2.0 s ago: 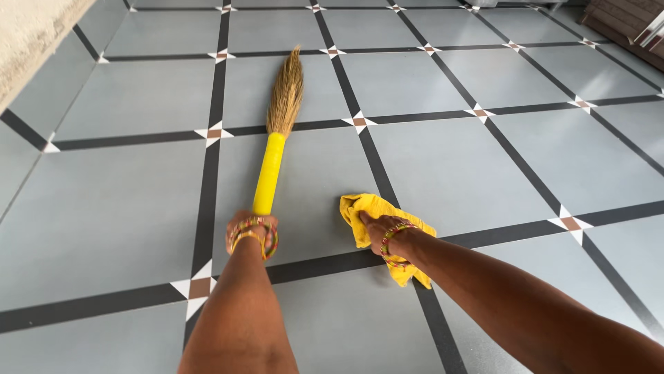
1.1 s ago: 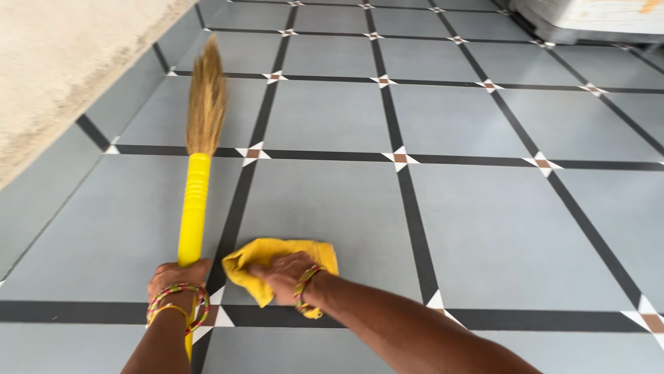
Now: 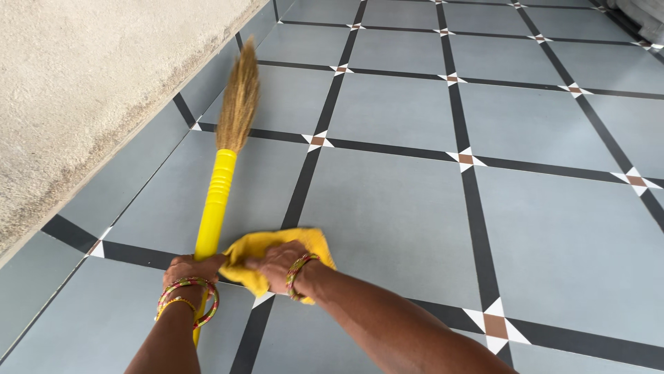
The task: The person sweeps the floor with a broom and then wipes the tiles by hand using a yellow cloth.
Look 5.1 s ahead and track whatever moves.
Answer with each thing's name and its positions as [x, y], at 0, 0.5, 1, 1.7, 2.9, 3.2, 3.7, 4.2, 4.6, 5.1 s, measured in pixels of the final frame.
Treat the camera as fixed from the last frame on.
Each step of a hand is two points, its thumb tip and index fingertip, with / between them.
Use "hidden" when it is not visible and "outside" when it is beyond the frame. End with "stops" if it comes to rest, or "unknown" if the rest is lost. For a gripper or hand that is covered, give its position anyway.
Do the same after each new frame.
grass broom with yellow handle: [223, 164] [245, 173] [313, 176] [346, 189] [422, 167] [423, 155] [395, 150] [386, 152] [371, 148] [357, 141]
yellow cloth: [278, 260] [405, 236] [351, 275] [472, 273] [463, 243] [467, 236] [492, 240] [538, 254] [426, 228] [491, 229]
left hand: [220, 262]/[213, 277] [235, 267]/[228, 279] [299, 262]/[280, 266] [320, 277]/[308, 278] [393, 248]/[377, 243] [403, 241]/[382, 238] [383, 233]/[361, 233] [373, 228]/[354, 229] [351, 223]/[337, 222] [340, 214]/[327, 214]
right hand: [280, 281]/[252, 265] [386, 233]/[387, 212] [360, 297]/[329, 272] [454, 265]/[463, 235] [443, 248]/[439, 220] [462, 253]/[435, 223] [466, 250]/[449, 222] [507, 246]/[500, 223] [416, 248]/[390, 224] [457, 224]/[454, 204]

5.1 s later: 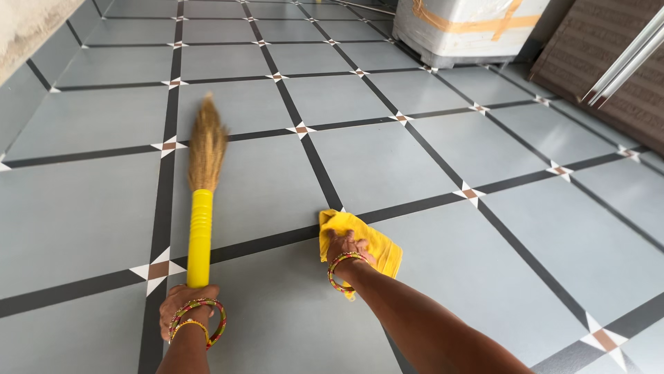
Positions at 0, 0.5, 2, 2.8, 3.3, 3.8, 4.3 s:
grass broom with yellow handle: [202, 204] [178, 206] outside outside outside stops
yellow cloth: [360, 247] [271, 280] [222, 256] [219, 256] [186, 277] [207, 263] [206, 248]
left hand: [210, 294]/[193, 299] [188, 298]/[172, 301] outside outside [77, 363]/[41, 358] [124, 306]/[94, 319] [180, 253]/[162, 260]
right hand: [332, 254]/[324, 233] [275, 303]/[244, 307] [213, 287]/[184, 261] [204, 276]/[182, 262] [186, 301]/[148, 297] [206, 294]/[172, 282] [194, 282]/[185, 260]

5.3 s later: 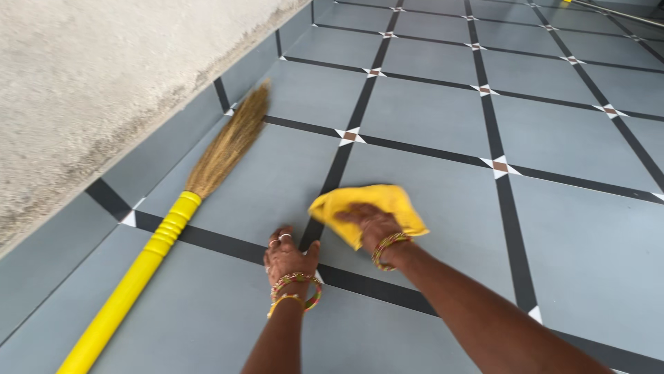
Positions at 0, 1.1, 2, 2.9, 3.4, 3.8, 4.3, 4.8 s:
yellow cloth: [368, 213] [406, 236] [417, 239] [382, 228] [439, 228] [359, 215] [391, 206] [285, 210]
left hand: [317, 247]/[291, 232] [354, 283]/[313, 247] [382, 282]/[349, 235] [350, 251]/[333, 214] [327, 240]/[305, 213] [335, 225]/[311, 196] [296, 234]/[269, 208] [255, 241]/[220, 225]
right hand: [364, 234]/[337, 215] [391, 262]/[372, 236] [404, 265]/[385, 237] [362, 249]/[352, 230] [416, 226]/[414, 211] [356, 230]/[334, 213] [365, 204]/[370, 190] [296, 227]/[266, 226]

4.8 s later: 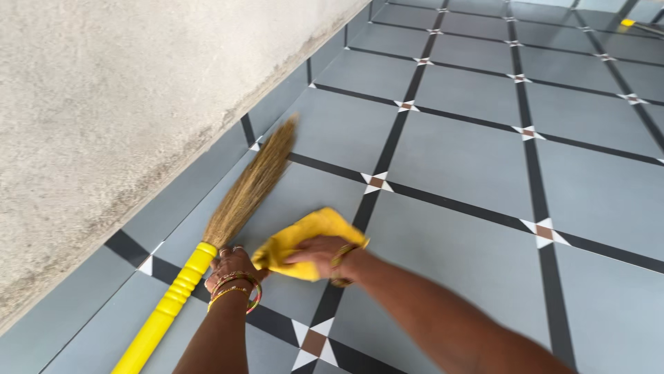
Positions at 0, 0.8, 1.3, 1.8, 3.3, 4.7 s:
yellow cloth: [308, 243] [312, 252] [392, 235] [343, 222] [448, 213] [445, 210]
left hand: [275, 276]/[240, 253] [275, 283]/[262, 257] [273, 288]/[260, 260] [317, 253]/[288, 221] [363, 249]/[350, 208] [399, 217]/[389, 181]
right hand: [319, 263]/[288, 259] [298, 277]/[277, 268] [366, 239]/[363, 227] [335, 234]/[312, 225] [435, 221]/[423, 203] [419, 208]/[419, 189]

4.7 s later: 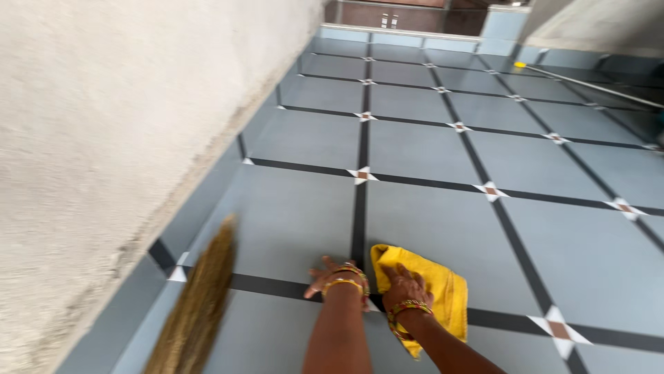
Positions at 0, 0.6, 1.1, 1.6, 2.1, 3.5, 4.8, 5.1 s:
yellow cloth: [421, 293] [407, 291] [377, 278] [379, 267] [391, 253] [337, 273] [366, 255] [377, 271]
left hand: [371, 314]/[349, 259] [358, 312]/[339, 254] [322, 278]/[319, 248] [329, 288]/[315, 260] [323, 284]/[294, 247] [333, 239]/[329, 242] [394, 279]/[371, 251] [395, 293]/[386, 272]
right hand: [391, 295]/[386, 267] [384, 296]/[367, 267] [344, 304]/[333, 272] [353, 270]/[349, 244] [368, 262]/[359, 235] [374, 265]/[366, 257] [418, 267]/[418, 241] [446, 249]/[449, 234]

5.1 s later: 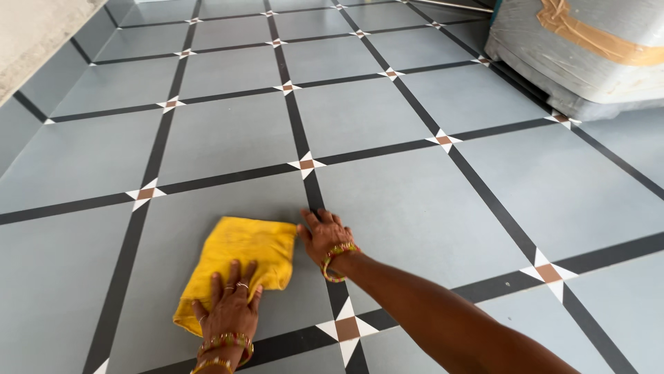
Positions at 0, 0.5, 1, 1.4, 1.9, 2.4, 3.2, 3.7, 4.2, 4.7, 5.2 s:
yellow cloth: [238, 269] [210, 248] [362, 248] [228, 247] [329, 224] [270, 216] [137, 282] [264, 273] [111, 284] [259, 229] [254, 206]
left hand: [260, 287]/[251, 265] [212, 263]/[206, 245] [372, 259]/[365, 227] [251, 248]/[247, 235] [338, 236]/[342, 218] [261, 220]/[273, 211] [153, 288]/[156, 266] [236, 296]/[249, 270] [190, 290]/[201, 263] [218, 252]/[234, 232] [256, 224]/[270, 204]
right hand: [298, 226]/[304, 207] [300, 243]/[301, 220] [316, 214]/[318, 191] [338, 231]/[343, 206] [353, 258]/[366, 224] [376, 272]/[402, 252] [316, 305]/[322, 242] [280, 272]/[279, 225] [253, 247]/[256, 211] [266, 187]/[274, 170] [303, 177]/[320, 171]

